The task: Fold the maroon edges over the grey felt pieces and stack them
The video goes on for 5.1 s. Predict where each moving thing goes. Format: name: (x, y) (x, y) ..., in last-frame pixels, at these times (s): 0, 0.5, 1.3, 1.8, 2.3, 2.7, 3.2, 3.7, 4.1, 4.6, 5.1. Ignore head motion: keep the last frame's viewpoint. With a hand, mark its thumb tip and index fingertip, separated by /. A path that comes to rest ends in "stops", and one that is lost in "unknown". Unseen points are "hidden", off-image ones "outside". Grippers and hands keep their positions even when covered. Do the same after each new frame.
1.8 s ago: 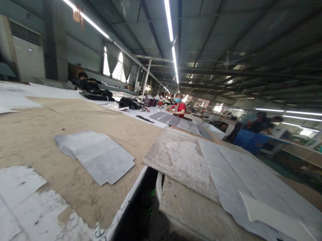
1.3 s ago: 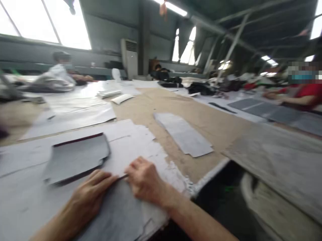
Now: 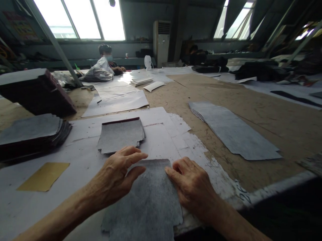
grey felt piece with maroon edge: (144, 201) (148, 202) (149, 198) (148, 199) (145, 203) (143, 201) (143, 204) (141, 203) (140, 200) stops
left hand: (144, 163)/(150, 156) (164, 163)/(170, 163) (161, 168)/(171, 165) (161, 168)/(171, 168) (141, 166)/(155, 165) (143, 168)/(154, 168) (144, 169)/(152, 171) (142, 167)/(151, 171) (124, 165)/(137, 168) (126, 166)/(137, 171) (118, 165)/(127, 171)
right hand: (177, 176)/(170, 176) (178, 177)/(168, 176) (178, 171)/(177, 168) (180, 172)/(169, 166) (178, 174)/(167, 170) (174, 173)/(166, 177) (166, 170)/(155, 167) (163, 167)/(155, 166) (159, 169)/(148, 164) (149, 171)/(142, 174) (146, 172)/(135, 166)

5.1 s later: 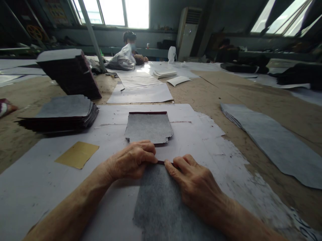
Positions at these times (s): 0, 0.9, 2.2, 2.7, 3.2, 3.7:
grey felt piece with maroon edge: (172, 204) (171, 200) (172, 201) (173, 202) (173, 203) (163, 208)
left hand: (148, 160)/(157, 167) (142, 180)/(151, 176) (140, 189)/(150, 175) (140, 188)/(151, 173) (138, 185)/(151, 172) (146, 170)/(144, 162)
right hand: (179, 173)/(166, 164) (166, 164)/(152, 157) (165, 167)/(149, 159) (168, 165)/(149, 157) (163, 162)/(157, 161) (158, 165)/(157, 171)

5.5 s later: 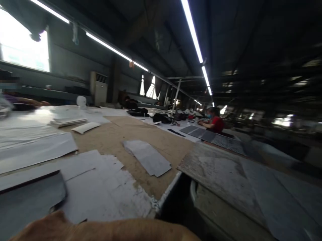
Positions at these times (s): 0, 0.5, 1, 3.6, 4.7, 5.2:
grey felt piece with maroon edge: hidden outside outside (14, 207) stops
grey felt piece with maroon edge: (148, 157) (148, 157) (148, 157) (148, 154) (177, 147) outside

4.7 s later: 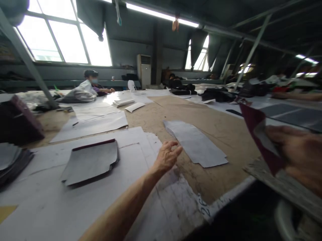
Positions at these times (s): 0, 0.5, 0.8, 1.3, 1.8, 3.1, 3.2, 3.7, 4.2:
grey felt piece with maroon edge: (262, 141) (112, 232) outside (107, 240) outside (106, 240) (107, 239) (110, 234) (111, 235)
left hand: (180, 148)/(180, 148) (111, 200)/(117, 188) (104, 203)/(113, 190) (108, 200)/(116, 192) (103, 198)/(115, 197) (106, 193)/(113, 196) (115, 189)/(124, 191) (120, 189)/(134, 187) (116, 199)/(137, 187)
right hand: (270, 123)/(249, 131) outside (110, 228)/(106, 236) (130, 191)/(125, 186) (129, 192)/(124, 192) (128, 194)/(126, 195) (128, 193)/(127, 195) (148, 190)/(139, 189) (149, 195)/(138, 189)

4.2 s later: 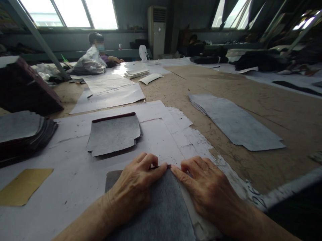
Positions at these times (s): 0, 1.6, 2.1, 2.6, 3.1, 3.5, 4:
grey felt piece with maroon edge: (148, 211) hidden hidden hidden (139, 220) (136, 220) (137, 217)

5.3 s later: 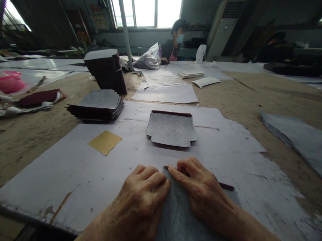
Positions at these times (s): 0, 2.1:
grey felt piece with maroon edge: (194, 214) (177, 176)
left hand: (161, 201)/(170, 194) (153, 152)/(150, 157)
right hand: (185, 177)/(167, 168) (217, 165)/(216, 174)

